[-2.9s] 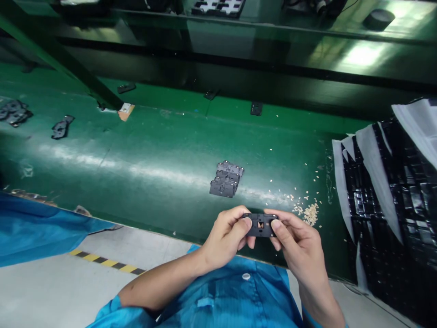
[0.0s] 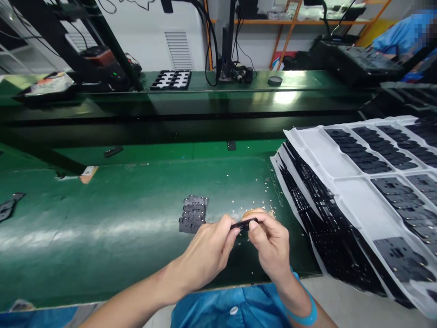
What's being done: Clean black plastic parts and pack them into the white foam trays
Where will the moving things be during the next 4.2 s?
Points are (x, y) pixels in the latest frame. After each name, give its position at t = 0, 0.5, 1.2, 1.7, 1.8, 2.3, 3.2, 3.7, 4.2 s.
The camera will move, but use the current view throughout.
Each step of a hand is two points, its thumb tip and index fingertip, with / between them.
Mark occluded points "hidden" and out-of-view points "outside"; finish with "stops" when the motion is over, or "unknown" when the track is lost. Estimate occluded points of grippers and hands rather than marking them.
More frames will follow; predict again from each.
black plastic plate: (244, 224) (242, 220) (239, 214) (237, 221) (238, 221) (232, 228) (226, 235) (225, 237) (227, 239)
left hand: (234, 229)/(234, 239) (235, 226)/(233, 235) (234, 219)/(230, 228) (228, 220)/(228, 235) (229, 223)/(231, 235) (223, 224)/(226, 238) (218, 230)/(225, 246) (217, 235)/(223, 250) (219, 234)/(222, 250)
right hand: (252, 220)/(244, 226) (252, 220)/(243, 223) (248, 222)/(242, 213) (247, 223)/(243, 228) (248, 224)/(244, 230) (241, 232)/(238, 238) (240, 231)/(231, 229) (237, 228)/(231, 233) (236, 227)/(233, 235)

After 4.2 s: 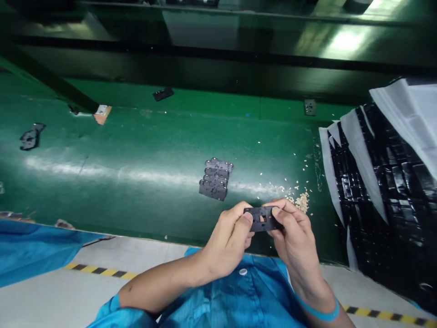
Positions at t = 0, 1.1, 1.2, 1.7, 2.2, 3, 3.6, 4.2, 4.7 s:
black plastic plate: (262, 219) (212, 195) (213, 195) (211, 200) stops
black plastic plate: (163, 94) (163, 94) (163, 94) (172, 86) (212, 89) (341, 222) (326, 211) (379, 231) hidden
left hand: (251, 211)/(251, 227) (203, 192)/(204, 191) (203, 190)/(204, 188) (180, 108)/(177, 101) (206, 110)/(207, 108) (271, 210)/(267, 214) (268, 208)/(264, 215) unknown
right hand: (272, 206)/(266, 213) (243, 209)/(239, 202) (243, 209)/(239, 204) (250, 208)/(245, 203) (263, 201)/(257, 195) (284, 208)/(272, 206) (284, 208)/(270, 211) (282, 201)/(286, 192) (285, 209)/(271, 210)

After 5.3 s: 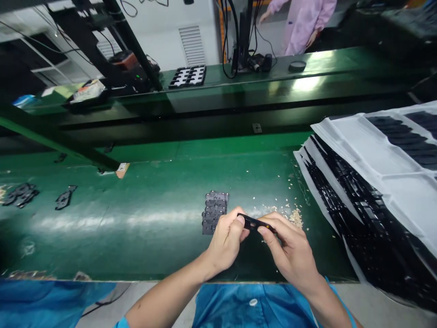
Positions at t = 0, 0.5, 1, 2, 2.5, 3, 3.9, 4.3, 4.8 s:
black plastic plate: (255, 224) (259, 225) (274, 218) (266, 229) (255, 233) (252, 235) (235, 237) (274, 209) (250, 214)
left hand: (243, 213)/(242, 232) (245, 214)/(244, 231) (252, 222)/(257, 222) (260, 231)/(257, 250) (243, 226)/(246, 240) (239, 228)/(245, 240) (221, 238)/(220, 249) (262, 248)/(269, 243) (249, 213)/(252, 217)
right hand: (261, 227)/(250, 226) (265, 228)/(254, 227) (281, 221)/(274, 219) (280, 224)/(276, 231) (263, 228)/(259, 233) (261, 233)/(256, 235) (237, 231)/(237, 235) (282, 209)/(282, 207) (274, 217)/(268, 208)

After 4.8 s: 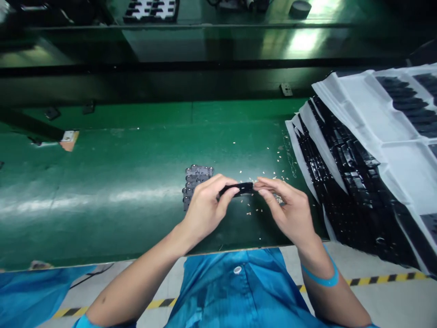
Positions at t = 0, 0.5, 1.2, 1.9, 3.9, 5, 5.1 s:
black plastic plate: (236, 189) (199, 203) (198, 212) stops
black plastic plate: (52, 114) (52, 114) (52, 114) (52, 114) (121, 109) (256, 188) (262, 198)
black plastic plate: (88, 108) (88, 108) (88, 108) (88, 108) (115, 104) (228, 150) (238, 155)
left hand: (235, 188)/(238, 192) (194, 204)/(196, 198) (283, 147)/(276, 127) (257, 162)/(252, 141) (137, 108)/(125, 102) (260, 181)/(274, 179) (265, 208)/(289, 212)
right hand: (263, 191)/(256, 182) (296, 192)/(288, 182) (303, 189)/(302, 174) (285, 175)/(294, 154) (286, 189)/(284, 197) (266, 177)/(253, 180) (265, 180)/(252, 187)

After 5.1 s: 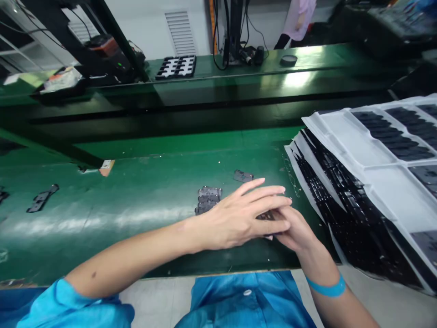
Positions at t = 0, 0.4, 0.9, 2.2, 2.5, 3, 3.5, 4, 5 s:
black plastic plate: (268, 217) (272, 218) (268, 217) (263, 212) (264, 215) (268, 216) (276, 213) (272, 214) (287, 209)
left hand: (268, 223)/(289, 227) (261, 235)/(258, 209) (258, 227)/(251, 238) (251, 208)/(254, 223) (250, 211)/(255, 224) (255, 212)/(260, 226) (262, 214)/(268, 224) (255, 213)/(263, 225) (266, 211)/(269, 222)
right hand: (267, 199)/(257, 205) (269, 208)/(268, 197) (272, 212)/(265, 214) (270, 218)/(268, 230) (271, 221)/(269, 236) (273, 223)/(270, 235) (280, 220)/(275, 231) (278, 222)/(275, 234) (288, 219)/(284, 228)

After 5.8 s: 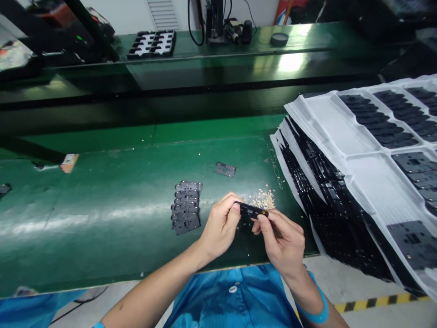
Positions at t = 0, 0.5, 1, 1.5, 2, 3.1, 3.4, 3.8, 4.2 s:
black plastic plate: (251, 211) (252, 211) (252, 212) (259, 208) (259, 204) (252, 208) (252, 219) (251, 221) (242, 223)
left hand: (240, 202)/(243, 217) (238, 203)/(246, 219) (239, 203)/(244, 218) (238, 211)/(246, 218) (240, 209)/(245, 219) (246, 208)/(245, 218) (248, 220)/(243, 237) (246, 224)/(238, 240) (231, 216)/(229, 233)
right hand: (261, 219)/(256, 225) (260, 218)/(254, 226) (260, 219)/(255, 230) (267, 214)/(261, 225) (269, 210)/(264, 222) (262, 211)/(256, 211) (267, 213)/(258, 212) (264, 213)/(256, 218) (253, 218)/(247, 219)

